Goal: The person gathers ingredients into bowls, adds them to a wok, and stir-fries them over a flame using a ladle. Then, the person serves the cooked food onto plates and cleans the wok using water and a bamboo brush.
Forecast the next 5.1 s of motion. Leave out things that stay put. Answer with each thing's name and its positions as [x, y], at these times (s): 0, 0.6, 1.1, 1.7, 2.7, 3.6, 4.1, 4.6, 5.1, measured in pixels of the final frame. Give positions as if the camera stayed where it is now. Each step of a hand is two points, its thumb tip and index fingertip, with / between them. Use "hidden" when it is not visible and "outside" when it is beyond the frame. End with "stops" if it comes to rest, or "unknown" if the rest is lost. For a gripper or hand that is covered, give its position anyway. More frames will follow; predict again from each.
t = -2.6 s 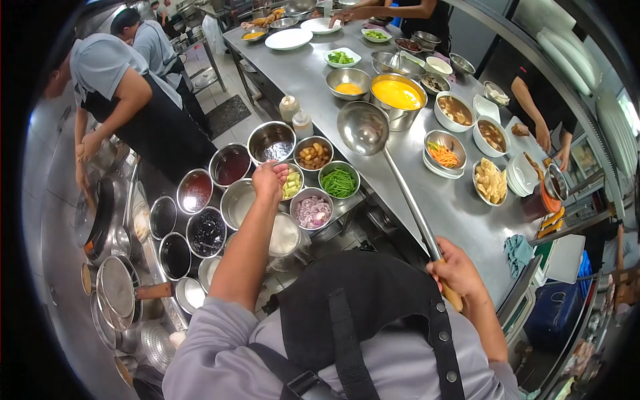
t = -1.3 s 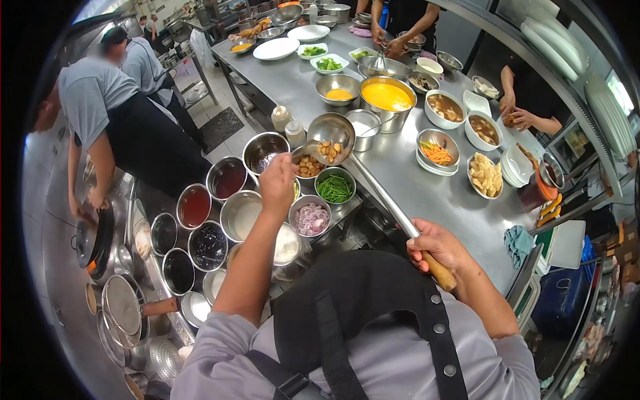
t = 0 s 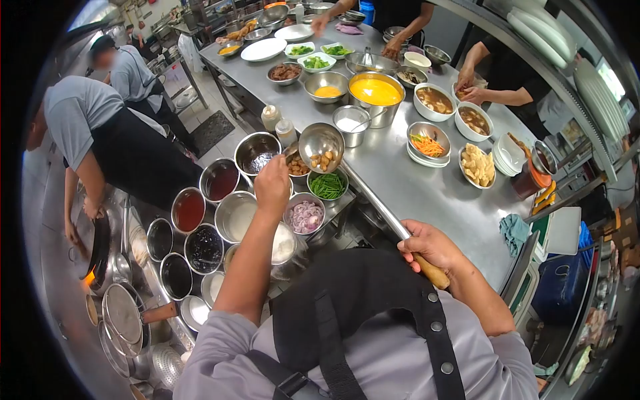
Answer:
long steel ladle with wooden handle: [364, 190] [458, 185] [478, 200] [373, 176] outside outside outside outside outside
small steel bowl for sliced vegetables: [428, 141] [428, 141] [434, 142] [349, 241] outside outside outside outside outside
left hand: [284, 159]/[284, 155] [289, 156]/[276, 147] [419, 141]/[414, 144] [330, 260]/[326, 263] outside outside outside outside outside
right hand: [400, 244]/[393, 235] [465, 256]/[464, 232] [497, 261]/[496, 241] [456, 240]/[426, 222] outside outside unknown

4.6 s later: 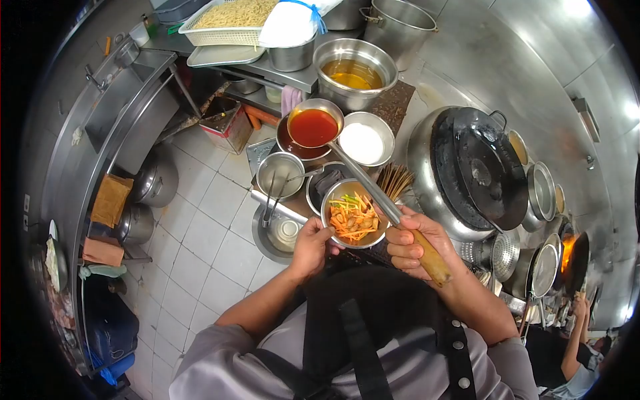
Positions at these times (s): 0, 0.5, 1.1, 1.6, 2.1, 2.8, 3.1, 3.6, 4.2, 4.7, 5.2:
long steel ladle with wooden handle: [364, 180] [404, 185] [531, 245] [514, 253] [501, 251] [501, 251] [501, 251] [501, 251] hidden hidden hidden
small steel bowl for sliced vegetables: [355, 213] [348, 172] [501, 178] [554, 182] [536, 175] [534, 181] [505, 176] [498, 364] outside stops
left hand: [332, 225]/[329, 226] [331, 189]/[327, 192] [464, 169]/[458, 167] [521, 163]/[521, 157] [500, 159]/[498, 159] [498, 160]/[499, 152] [482, 139]/[489, 134] [482, 332]/[485, 330] outside outside outside
right hand: [407, 216]/[385, 204] [484, 253]/[448, 239] [562, 286]/[551, 274] [526, 304]/[533, 285] [444, 304]/[448, 300] [517, 325]/[522, 315] [444, 368]/[452, 362] outside outside outside outside

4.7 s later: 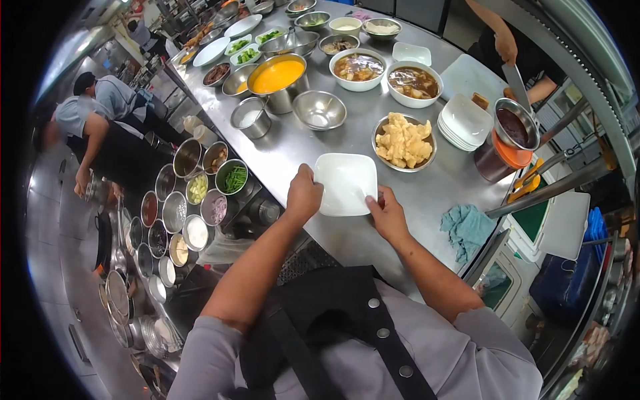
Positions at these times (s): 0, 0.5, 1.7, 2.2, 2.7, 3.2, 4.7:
long steel ladle with wooden handle: hidden hidden [155, 392] [153, 395] [142, 382] [143, 386] [160, 331]
steel bowl for battered pieces: [404, 142] [404, 142] hidden hidden hidden hidden [367, 155]
white square plate: [346, 184] [298, 159] hidden hidden hidden hidden [307, 152]
white square plate: [346, 188] [360, 194] hidden hidden hidden hidden [358, 184]
left hand: [316, 181]/[310, 177] [284, 172]/[274, 173] outside [165, 399]/outside [170, 387]/[176, 391] [167, 392]/[175, 397] [227, 321]/[227, 318]
right hand: [366, 198]/[374, 189] [378, 214]/[386, 199] [157, 383]/[152, 380] [149, 374]/[145, 379] [146, 361]/[142, 363] [152, 364]/[147, 364] [365, 177]/[371, 176]

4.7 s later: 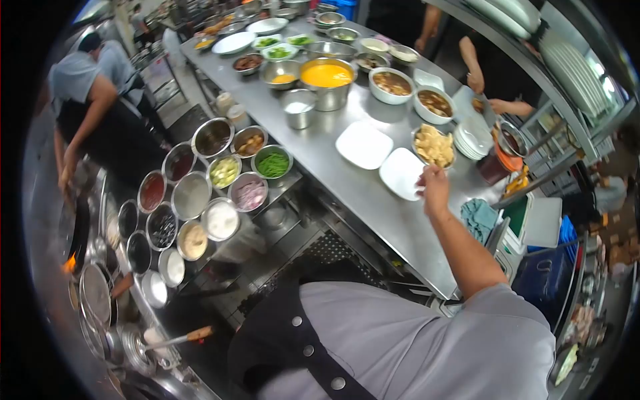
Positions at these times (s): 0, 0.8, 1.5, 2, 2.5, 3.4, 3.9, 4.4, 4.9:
long steel ladle with wooden handle: [168, 342] [168, 342] [162, 345] [143, 387] [150, 316] [339, 158] [131, 311] outside [152, 396]
steel bowl for battered pieces: [433, 147] [382, 124] hidden hidden outside [455, 123] hidden hidden hidden
left hand: [246, 325]/[245, 322] [247, 282]/[246, 274] unknown
right hand: [426, 165]/[426, 166] [410, 141]/[408, 142] [178, 355]/[165, 346] [161, 390]/[147, 383] [209, 350]/[190, 343] [425, 243]/[390, 224] [186, 347]/[171, 336] outside [139, 382]/[135, 386]

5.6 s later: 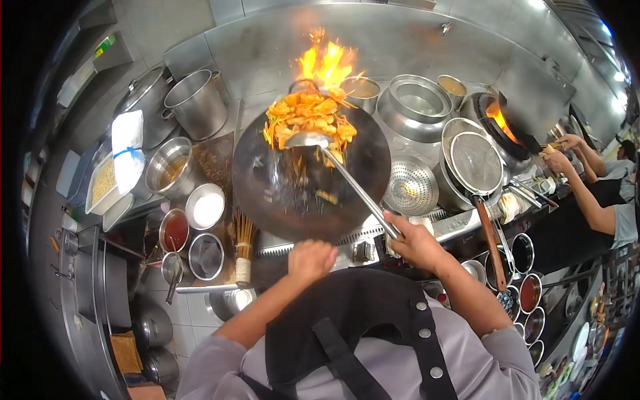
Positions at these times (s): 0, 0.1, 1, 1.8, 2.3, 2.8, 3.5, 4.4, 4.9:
long steel ladle with wooden handle: [355, 188] [356, 189] [359, 178] [382, 103] [441, 98] [428, 132] [225, 224] [222, 219] [220, 224]
large black wok: [311, 170] [312, 169] [311, 172] [314, 141] stops
left hand: [335, 243]/[325, 247] [332, 251]/[320, 256] [324, 236]/[314, 240] [332, 181]/[325, 185] [332, 186]/[326, 185] [237, 249]/[233, 246] [198, 221]/[194, 221] [202, 219]/[196, 220] [203, 217]/[197, 219]
right hand: [399, 244]/[393, 215] [403, 246]/[396, 214] [392, 249]/[394, 220] [386, 120]/[385, 112] [442, 92]/[443, 92] [435, 160]/[435, 144] [256, 257]/[252, 232] [245, 257]/[248, 232] [238, 256]/[240, 236]

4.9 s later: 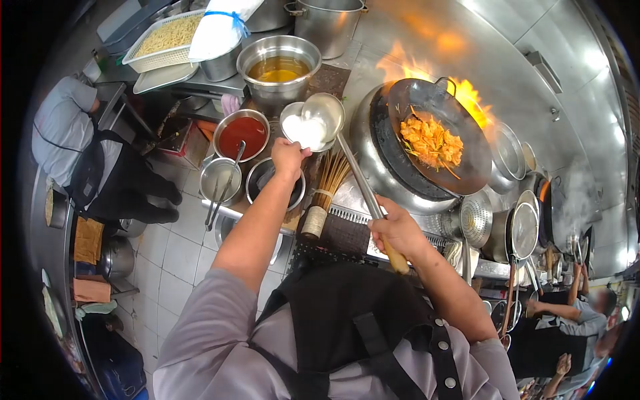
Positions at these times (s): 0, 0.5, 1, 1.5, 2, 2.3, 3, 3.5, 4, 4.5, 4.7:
long steel ladle with wooden handle: [356, 172] [360, 170] [372, 174] [502, 188] [490, 186] [490, 190] [485, 207] [491, 218] [491, 216] [473, 223] [487, 228]
dark gray cloth: [262, 181] [262, 181] [278, 178] [282, 185] [421, 249] [422, 197] [434, 206] [436, 201] [437, 201] [437, 190] [437, 194]
left hand: [300, 142]/[293, 140] [296, 141]/[290, 141] [288, 189]/[268, 164] [268, 171]/[290, 160] [430, 233]/[428, 218] [421, 176]/[429, 180] [442, 193]/[439, 190] [443, 187]/[440, 186] [445, 189]/[440, 186] [445, 175]/[441, 173] [445, 179]/[443, 180]
right hand: [371, 222]/[370, 197] [377, 229]/[375, 204] [404, 226]/[390, 205] [510, 232]/[503, 212] [496, 231]/[495, 208] [498, 230]/[496, 208] [491, 268]/[496, 239] [500, 278]/[503, 252] [500, 279]/[501, 252] [472, 290]/[482, 266] [496, 294]/[499, 267]

